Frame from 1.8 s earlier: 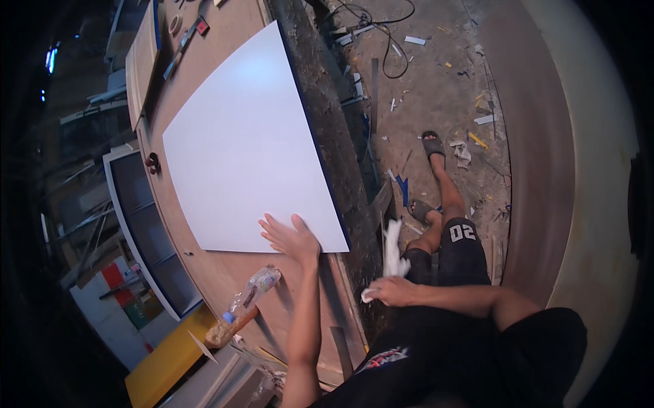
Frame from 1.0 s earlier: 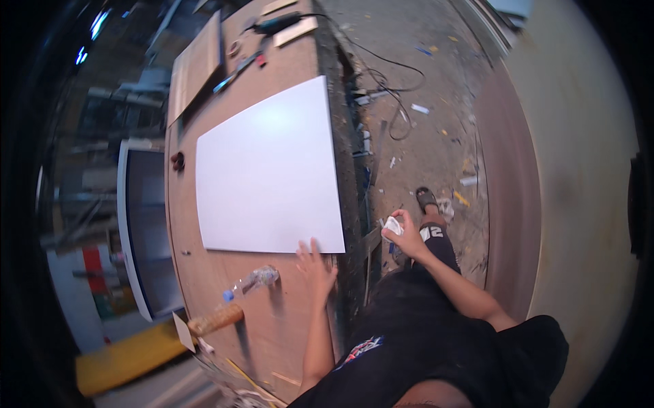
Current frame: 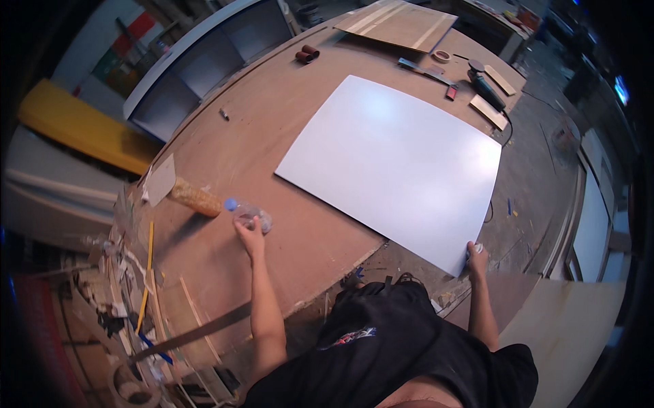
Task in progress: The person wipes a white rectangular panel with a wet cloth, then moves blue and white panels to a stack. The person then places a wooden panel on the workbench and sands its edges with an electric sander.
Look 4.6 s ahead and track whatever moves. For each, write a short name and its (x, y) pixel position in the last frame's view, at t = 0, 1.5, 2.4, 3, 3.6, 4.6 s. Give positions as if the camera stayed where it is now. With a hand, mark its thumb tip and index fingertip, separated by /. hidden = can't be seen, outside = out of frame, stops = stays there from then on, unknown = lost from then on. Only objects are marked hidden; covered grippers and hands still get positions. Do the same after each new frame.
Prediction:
white panel with blue back: (396, 165) (408, 177) (362, 190) (355, 190) stops
white cloth: (478, 248) (486, 279) (490, 179) (411, 217) (340, 282) (388, 269)
clear plastic bottle with blue cap: (249, 215) (220, 213) (220, 213) (220, 213) (220, 213) (327, 240)
left hand: (255, 216)/(235, 213) (307, 182)/(290, 181) (316, 283)/(303, 291) (417, 237)/(406, 225) (276, 247)/(268, 241) (327, 245)/(328, 220)
right hand: (468, 242)/(467, 242) (481, 269)/(483, 266) (479, 175)/(478, 173) (428, 197)/(417, 186) (353, 292)/(357, 285) (395, 256)/(400, 243)

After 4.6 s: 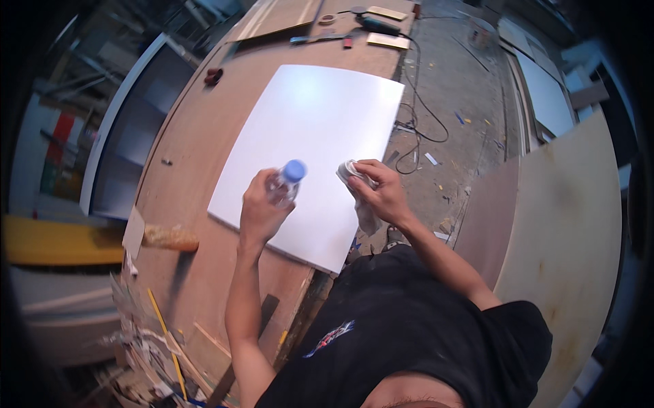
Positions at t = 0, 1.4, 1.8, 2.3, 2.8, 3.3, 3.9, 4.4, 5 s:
white cloth: (358, 194) (360, 250) (346, 283) (344, 281) (344, 293) (355, 276) (371, 285) (368, 277) (382, 266)
clear plastic bottle with blue cap: (283, 187) (296, 282) (297, 296) (283, 299) (280, 304) (263, 293) (236, 279) stops
left hand: (290, 198)/(278, 174) (301, 282)/(283, 274) (304, 300)/(291, 284) (290, 288)/(294, 269) (285, 293)/(291, 274) (260, 283)/(248, 274) (234, 273)/(214, 269) (295, 253)/(276, 241) (321, 233)/(307, 217)
right hand: (356, 178)/(355, 165) (350, 262)/(344, 253) (345, 286)/(343, 279) (345, 286)/(342, 271) (342, 285)/(334, 274) (354, 278)/(355, 269) (344, 276)/(344, 269) (341, 272)/(343, 264) (353, 250)/(355, 241)

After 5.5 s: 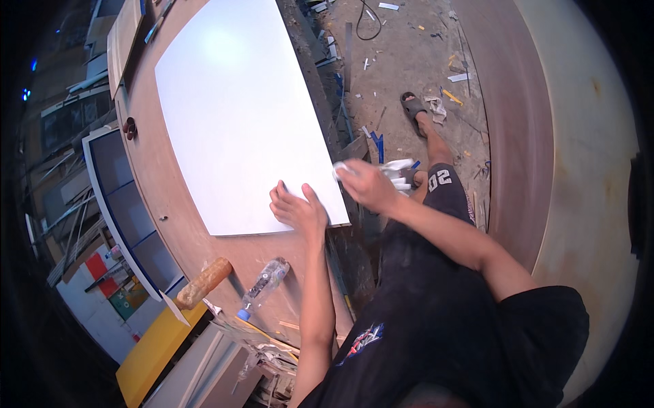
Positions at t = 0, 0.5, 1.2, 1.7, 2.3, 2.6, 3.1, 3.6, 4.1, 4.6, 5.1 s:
white cloth: (391, 173) (364, 120) (345, 45) (329, 44) (312, 17) (318, 16) (317, 9) outside outside outside outside
left hand: (307, 187)/(280, 184) (331, 177)/(281, 169) (339, 178)/(289, 149) (340, 182)/(289, 155) (339, 187)/(288, 160) (339, 188)/(289, 159) (338, 185)/(287, 159) (341, 188)/(289, 161) stops
right hand: (344, 176)/(338, 165) (328, 128)/(324, 117) (299, 46)/(294, 36) (302, 59)/(296, 47) (288, 33)/(283, 24) (289, 28)/(281, 20) (278, 13)/(272, 4) outside outside outside outside

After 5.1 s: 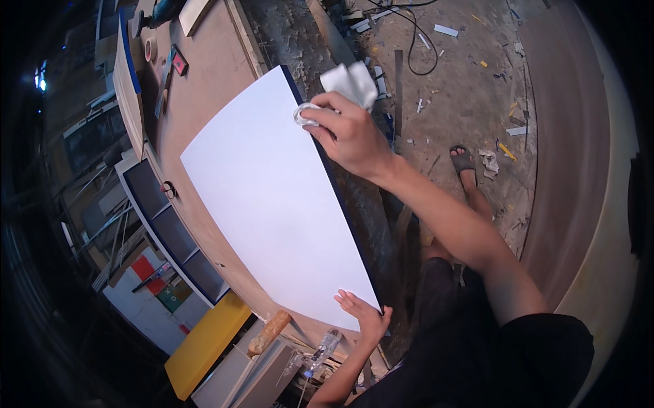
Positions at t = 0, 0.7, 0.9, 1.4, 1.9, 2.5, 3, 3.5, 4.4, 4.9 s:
white cloth: (345, 87) (353, 178) (382, 166) (399, 250) (386, 293) (410, 279) (397, 292) (399, 290) (392, 287) (431, 299)
left hand: (386, 307)/(346, 293) (385, 299)/(345, 287) (379, 297)/(344, 280) (360, 291)/(343, 277) (360, 290)/(342, 276) (362, 290)/(343, 275) (363, 291)/(342, 276) (363, 290)/(344, 277) (366, 287)/(345, 274) (393, 294)/(363, 283)
right hand: (308, 126)/(303, 114) (361, 229)/(352, 226) (369, 246)/(362, 243) (387, 311)/(382, 309) (404, 328)/(401, 326) (395, 325)/(391, 326) (405, 330)/(400, 331) (402, 337)/(399, 339) (396, 326)/(394, 324) (407, 342)/(406, 337)

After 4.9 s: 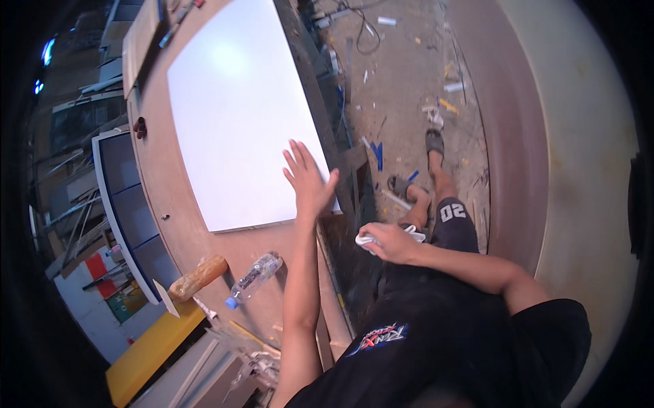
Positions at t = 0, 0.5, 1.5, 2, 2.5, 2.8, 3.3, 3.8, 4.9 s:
white panel with blue back: (245, 120) (245, 120) (238, 111) (107, 105) outside outside outside hidden hidden
white cloth: (393, 237) (280, 250) (306, 247) (306, 247) (306, 247) hidden hidden hidden hidden
left hand: (335, 172)/(298, 143) (343, 167)/(306, 138) (315, 223)/(324, 210) unknown
right hand: (366, 245)/(363, 235) (308, 274)/(296, 269) (328, 77)/(293, 65) (145, 26)/(121, 31) unknown

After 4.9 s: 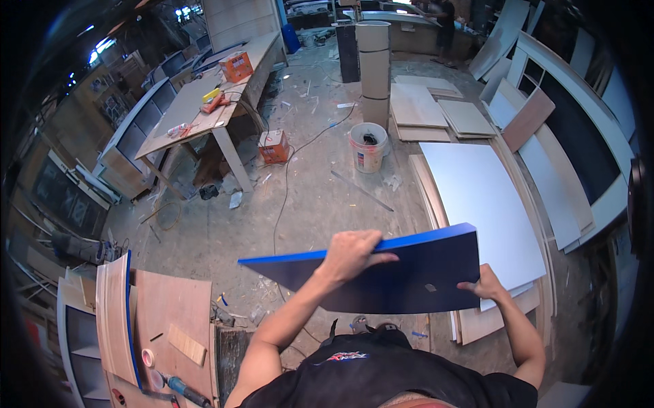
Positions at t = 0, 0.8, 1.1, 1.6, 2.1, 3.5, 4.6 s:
white panel with blue back: (378, 275) (358, 157) (354, 141) (327, 101) (316, 71) (303, 34) (301, 24)
left hand: (395, 259)/(372, 246) (273, 258)/(262, 257) (269, 218)/(268, 225) (281, 101)/(280, 105) (271, 115)/(269, 119) (288, 35)/(290, 34) (294, 27)/(293, 28)
right hand: (460, 288)/(460, 274) (381, 166)/(382, 163) (371, 147)/(373, 146) (336, 103)/(340, 102) (320, 72)/(323, 72) (304, 35)/(303, 35) (300, 25)/(300, 25)

